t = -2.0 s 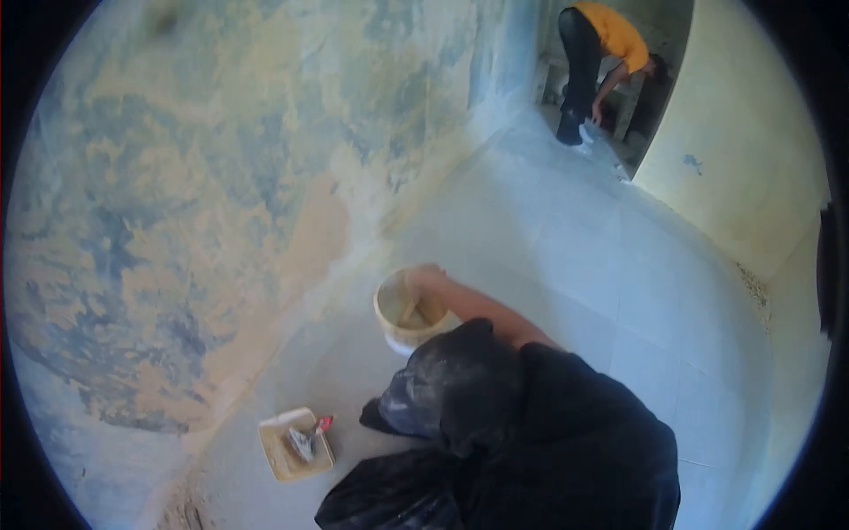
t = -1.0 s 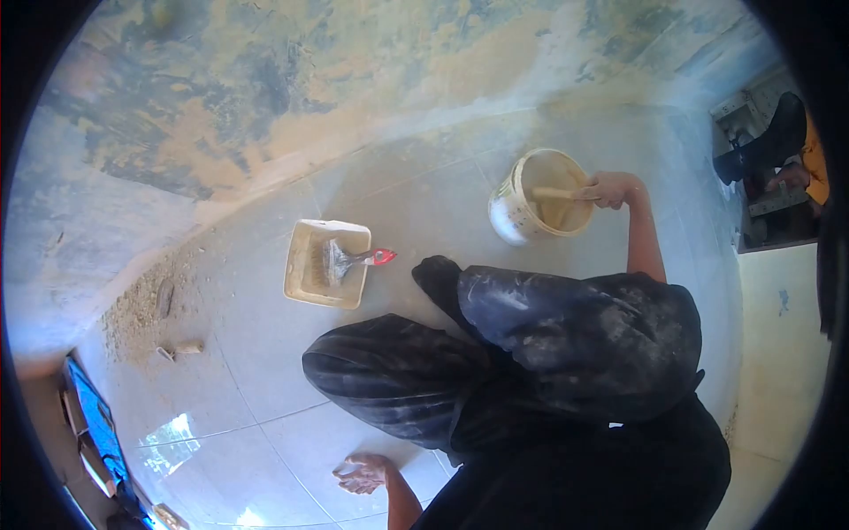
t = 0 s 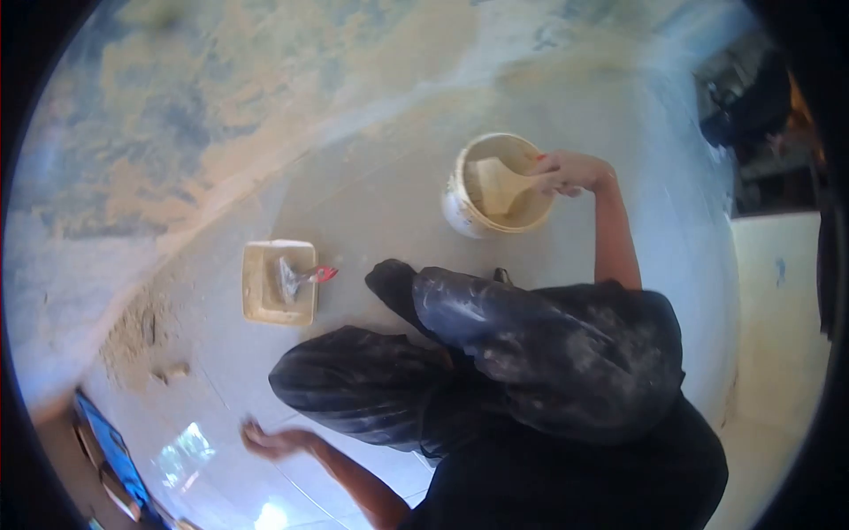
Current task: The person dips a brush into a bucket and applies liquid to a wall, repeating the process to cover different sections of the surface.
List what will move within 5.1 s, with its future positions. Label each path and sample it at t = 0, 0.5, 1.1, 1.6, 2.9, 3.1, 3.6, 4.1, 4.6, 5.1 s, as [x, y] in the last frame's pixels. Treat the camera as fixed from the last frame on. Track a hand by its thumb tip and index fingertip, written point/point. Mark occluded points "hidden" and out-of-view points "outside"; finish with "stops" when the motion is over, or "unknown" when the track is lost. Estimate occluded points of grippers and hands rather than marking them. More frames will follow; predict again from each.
wide paint brush with beige handle: [505, 184] [501, 176] [485, 183] [503, 186] [502, 181] [526, 176] [529, 149] [519, 156] stops
left hand: [250, 439]/[246, 423] [422, 209]/[424, 190] [437, 223]/[438, 198] [453, 225]/[455, 205] [458, 220]/[464, 195] [424, 218]/[441, 197] [364, 247]/[360, 232] [335, 272]/[334, 266] [334, 280]/[329, 277] [342, 279]/[340, 279]
right hand: [537, 188]/[531, 189] [460, 158]/[450, 156] [433, 178]/[422, 179] [530, 178]/[529, 180] [540, 186]/[545, 174] [559, 184]/[569, 175] [564, 165]/[581, 162] [553, 172]/[570, 168] stops

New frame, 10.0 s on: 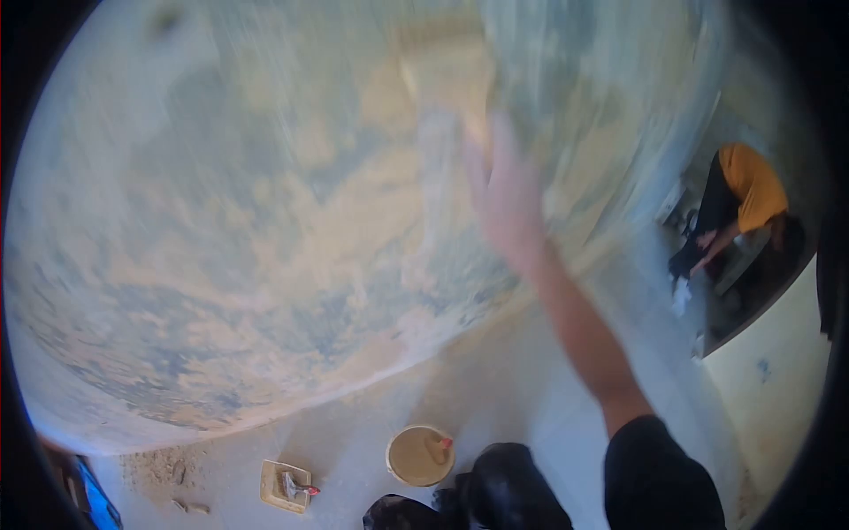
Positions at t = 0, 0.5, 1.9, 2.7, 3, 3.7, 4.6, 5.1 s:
wide paint brush with beige handle: [454, 77] [504, 301] hidden [291, 101] hidden hidden hidden hidden
left hand: [346, 507]/[335, 507] [419, 471]/[431, 460] unknown
right hand: [466, 151]/[484, 126] [543, 362]/[550, 367] [653, 321]/[649, 330] [658, 366]/[648, 366] [637, 364]/[632, 369] [654, 353]/[644, 355] [644, 362]/[638, 368] [644, 370]/[637, 375]

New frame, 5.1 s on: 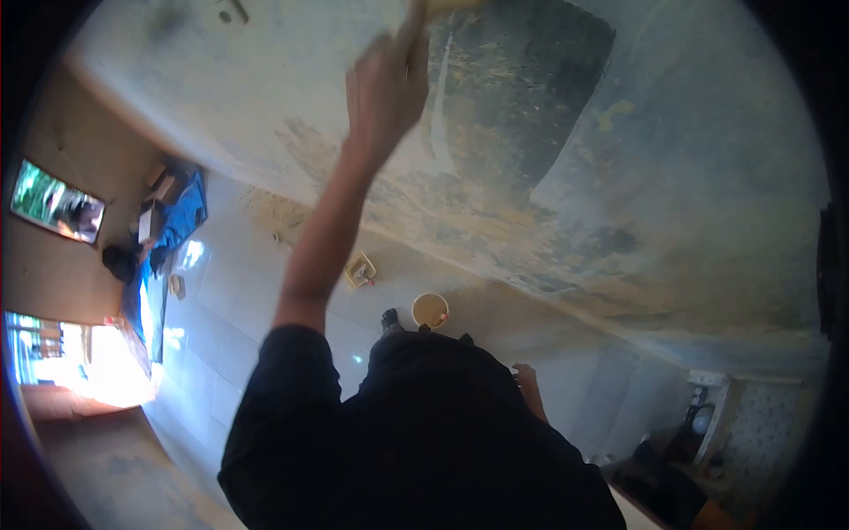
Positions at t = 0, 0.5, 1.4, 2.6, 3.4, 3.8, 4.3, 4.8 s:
wide paint brush with beige handle: [448, 5] [433, 210] hidden [349, 81] [362, 139] [370, 158] outside [409, 100]
left hand: [420, 45]/[419, 16] [422, 224]/[421, 216] unknown

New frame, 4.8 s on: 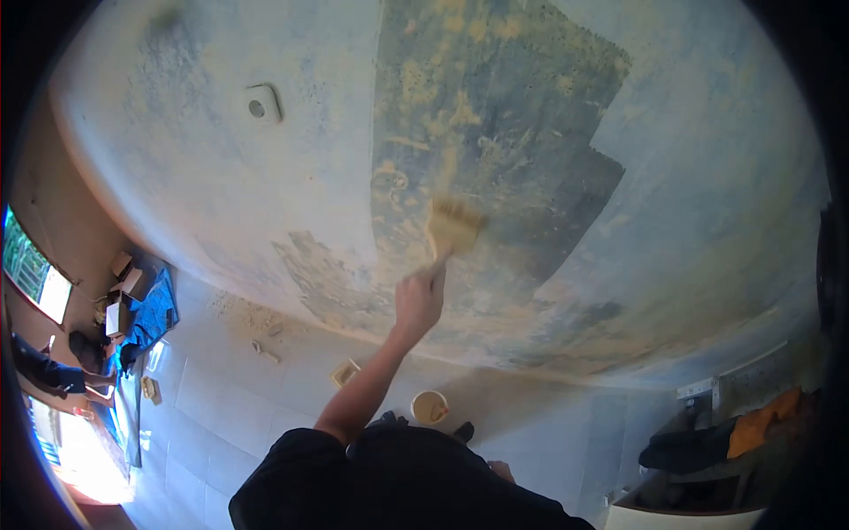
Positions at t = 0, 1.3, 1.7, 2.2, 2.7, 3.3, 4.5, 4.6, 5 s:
wide paint brush with beige handle: [452, 229] [352, 181] [363, 279] [344, 243] [321, 194] [318, 206] [323, 276] [327, 256] [264, 82]
left hand: [439, 271]/[445, 249] [343, 223]/[342, 211] [357, 286]/[355, 283] [277, 97]/[278, 93] [313, 229]/[312, 214] [305, 221]/[304, 216] [321, 283]/[317, 277] [322, 267]/[318, 261] [256, 129]/[255, 111]
right hand: [482, 456]/[483, 454] [484, 456]/[485, 454] [498, 440]/[498, 441] [490, 459]/[490, 458] [491, 452]/[491, 454] [495, 441]/[496, 442] [493, 431]/[493, 430] [490, 432]/[489, 428] [488, 451]/[488, 449]

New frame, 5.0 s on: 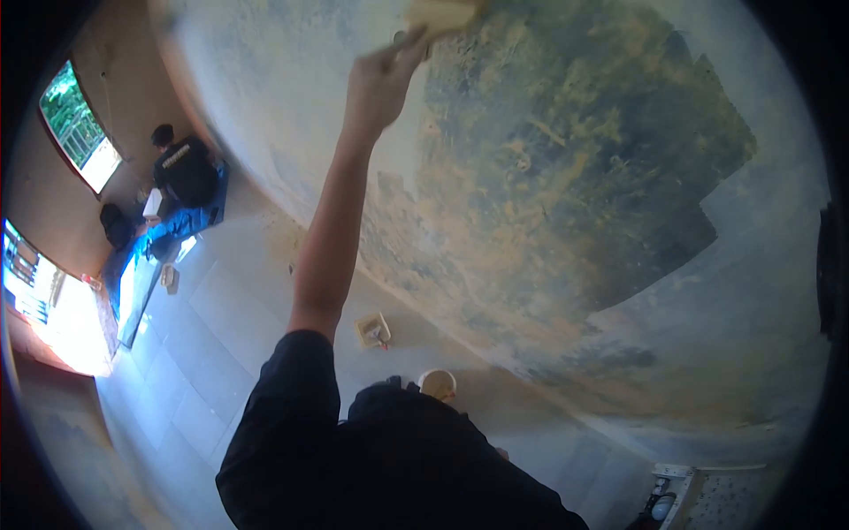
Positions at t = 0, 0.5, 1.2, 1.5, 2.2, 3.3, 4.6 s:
wide paint brush with beige handle: [442, 16] [418, 174] [394, 84] [394, 136] [377, 113] [375, 207] [453, 13]
left hand: [419, 56]/[419, 39] [403, 201]/[402, 191] [368, 114]/[368, 106] [377, 161]/[376, 150] [351, 112]/[350, 111] [364, 213]/[362, 206] [406, 32]/[418, 20]
right hand: [480, 448]/[479, 446] [480, 442]/[482, 439] [483, 445]/[484, 443] [489, 442]/[488, 444] [486, 443]/[486, 443] [499, 440]/[498, 442] [509, 429]/[508, 429]

